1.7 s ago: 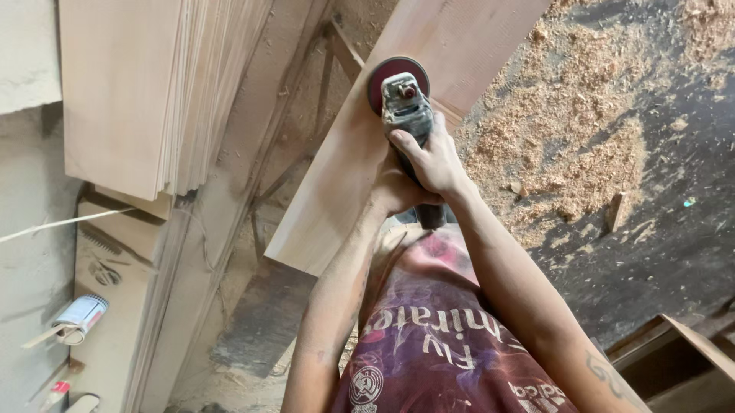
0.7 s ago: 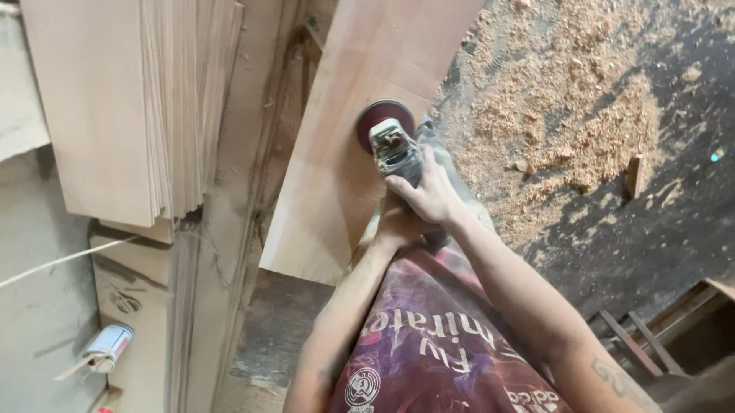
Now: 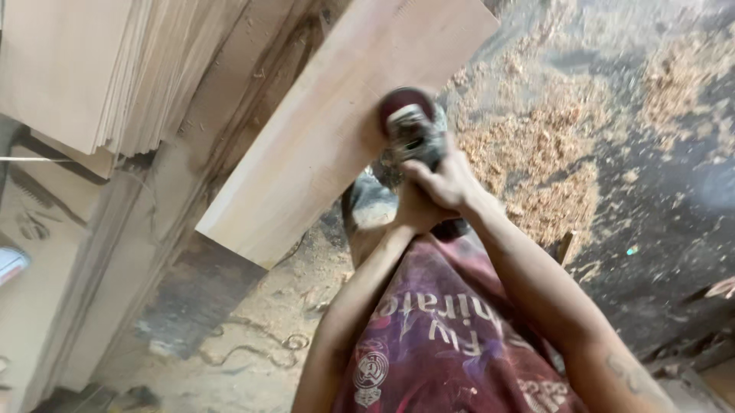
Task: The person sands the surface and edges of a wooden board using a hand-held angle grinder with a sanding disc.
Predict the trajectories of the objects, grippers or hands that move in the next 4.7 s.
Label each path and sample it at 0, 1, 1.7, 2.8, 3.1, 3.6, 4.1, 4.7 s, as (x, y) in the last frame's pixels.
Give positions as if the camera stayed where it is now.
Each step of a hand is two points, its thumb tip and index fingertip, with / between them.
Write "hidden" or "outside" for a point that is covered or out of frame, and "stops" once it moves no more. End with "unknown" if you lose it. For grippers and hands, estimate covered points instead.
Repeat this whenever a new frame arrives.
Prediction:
angle grinder with sanding disc: (418, 145) (401, 136) (509, 62) (469, 24) (434, 49) outside (415, 66) outside
left hand: (449, 175)/(448, 154) (452, 157)/(437, 139) (531, 123)/(495, 78) (511, 87)/(463, 40) (507, 81)/(456, 52) (525, 64)/(468, 18) (496, 110)/(433, 71) (523, 47)/(461, 6)
right hand: (411, 166)/(434, 137) (403, 157)/(418, 120) (506, 64)/(510, 52) (463, 29)/(460, 17) (432, 63)/(440, 33) outside (413, 82)/(421, 45) outside

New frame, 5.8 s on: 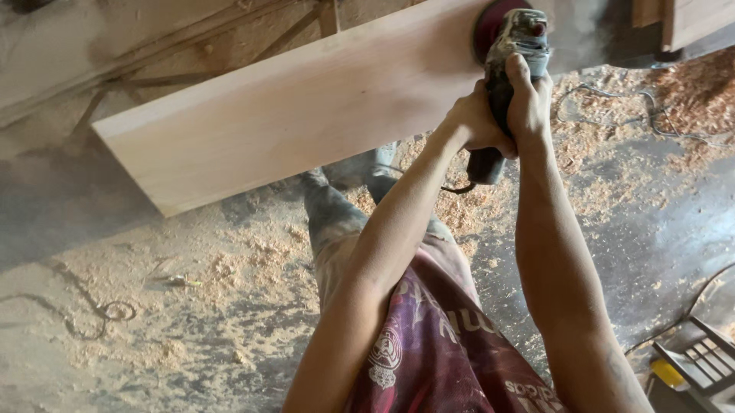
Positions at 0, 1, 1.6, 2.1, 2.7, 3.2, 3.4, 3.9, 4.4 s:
angle grinder with sanding disc: (509, 78) (425, 183) (424, 176) (425, 218) (429, 207) (482, 190) (477, 185) (434, 178) (450, 156)
left hand: (509, 155)/(487, 87) (404, 256)/(408, 178) (385, 257)/(401, 203) (411, 287)/(428, 237) (428, 264)/(435, 223) (479, 237)/(479, 195) (474, 234)/(473, 192) (467, 230)/(451, 191) (456, 218)/(442, 163)
right hand: (515, 60)/(506, 59) (419, 181)/(434, 168) (419, 172)/(433, 177) (420, 220)/(441, 213) (423, 213)/(444, 206) (480, 190)/(491, 183) (475, 189)/(480, 179) (428, 188)/(445, 173) (442, 158)/(439, 148)

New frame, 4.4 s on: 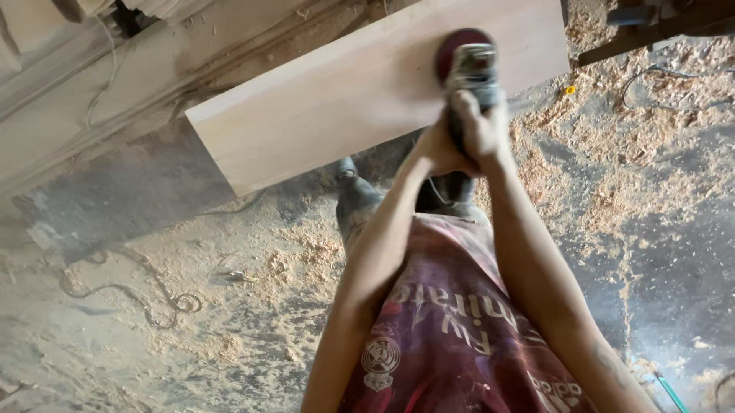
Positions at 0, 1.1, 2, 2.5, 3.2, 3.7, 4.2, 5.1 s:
angle grinder with sanding disc: (471, 98) (391, 119) (254, 175) (380, 147) (315, 144) (313, 146) (382, 119) (243, 159)
left hand: (480, 169)/(463, 109) (417, 190)/(393, 123) (305, 211)/(291, 175) (415, 209)/(384, 149) (363, 189)/(333, 157) (362, 195)/(331, 151) (407, 194)/(378, 133) (288, 203)/(249, 163)
right hand: (460, 98)/(458, 90) (375, 126)/(402, 99) (245, 193)/(271, 164) (361, 157)/(388, 131) (307, 164)/(331, 128) (299, 160)/(326, 130) (368, 127)/(386, 108) (227, 171)/(248, 139)

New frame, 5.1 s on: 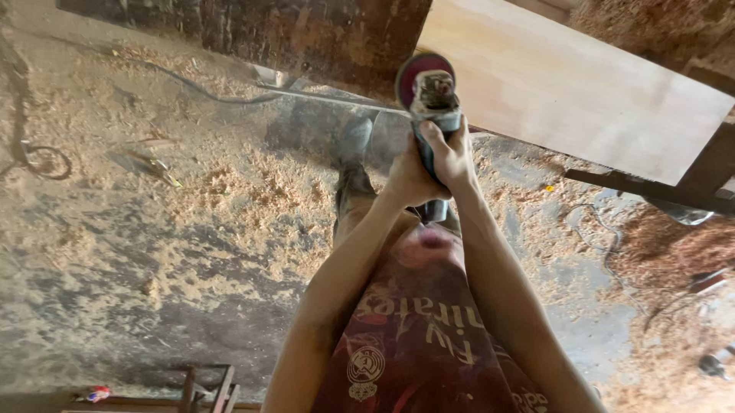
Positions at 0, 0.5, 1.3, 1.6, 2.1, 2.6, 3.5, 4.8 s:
angle grinder with sanding disc: (434, 124) (424, 135) (485, 174) (530, 183) (429, 147) (503, 180) (450, 157) (610, 263)
left hand: (454, 192)/(423, 127) (446, 206)/(420, 145) (487, 240)/(467, 175) (506, 243)/(502, 184) (453, 209)/(435, 159) (511, 242)/(495, 181) (460, 223)/(447, 168) (566, 198)/(577, 171)
right hand: (427, 126)/(442, 107) (417, 146)/(436, 127) (479, 182)/(492, 167) (532, 185)/(532, 172) (424, 159)/(448, 135) (499, 188)/(510, 175) (445, 168)/(469, 149) (647, 265)/(624, 256)

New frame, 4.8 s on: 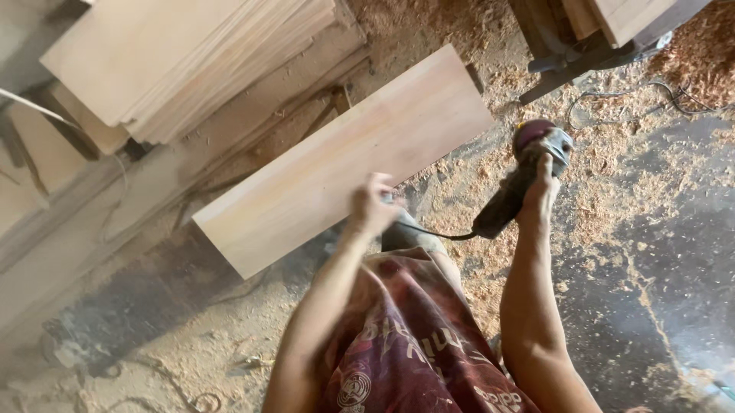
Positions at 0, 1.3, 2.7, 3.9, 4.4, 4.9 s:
angle grinder with sanding disc: (524, 179) (477, 238) (483, 216) (472, 239) (483, 233) (491, 227)
pale smooth wooden board: (345, 161) (337, 146) (269, 139) (301, 181) (296, 198) (275, 188)
left hand: (403, 199)/(388, 177) (284, 193)/(270, 187) (187, 190)/(148, 182) (242, 215)/(251, 213) (246, 258)/(254, 248) (240, 305)/(238, 285)
right hand: (544, 154)/(535, 157) (474, 230)/(477, 225) (483, 208)/(482, 205) (461, 235)/(462, 232) (479, 225)/(479, 226) (486, 219)/(492, 215)

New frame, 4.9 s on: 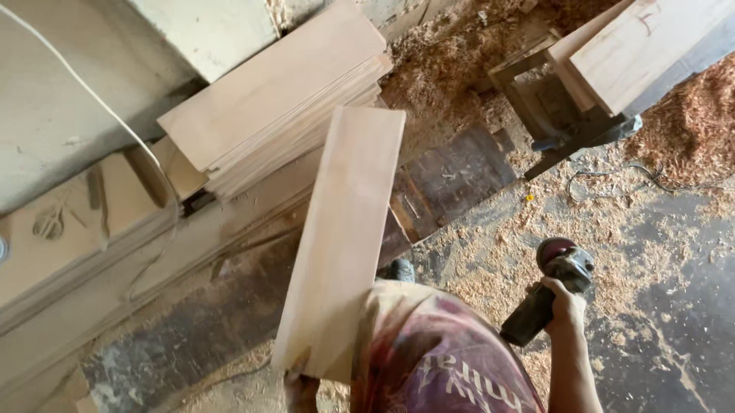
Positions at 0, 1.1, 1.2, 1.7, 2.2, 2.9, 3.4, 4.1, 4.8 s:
angle grinder with sanding disc: (551, 289) (510, 275) (505, 277) (491, 282) (489, 280) (476, 266) (518, 276) (551, 323) (552, 289)
pale smooth wooden board: (342, 241) (282, 137) (277, 113) (248, 73) (256, 81) (267, 60) (288, 48) stops
wooden board with brown marks: (655, 44) (655, 44) (655, 44) (655, 44) (655, 44) (655, 44) (655, 44) (595, 55) (534, 97)
left hand: (302, 348)/(300, 329) (242, 233)/(229, 228) (216, 197)/(217, 199) (147, 115)/(140, 128) (147, 123)/(157, 132) (183, 92)/(167, 86) (355, 115)/(357, 115) (534, 111)/(529, 120) (423, 174)/(428, 164)
right hand: (545, 281)/(551, 277) (503, 265)/(511, 264) (497, 267)/(504, 268) (482, 274)/(492, 273) (484, 270)/(492, 272) (467, 259)/(478, 260) (515, 267)/(516, 267) (556, 317)/(551, 315) (558, 280)/(558, 278)

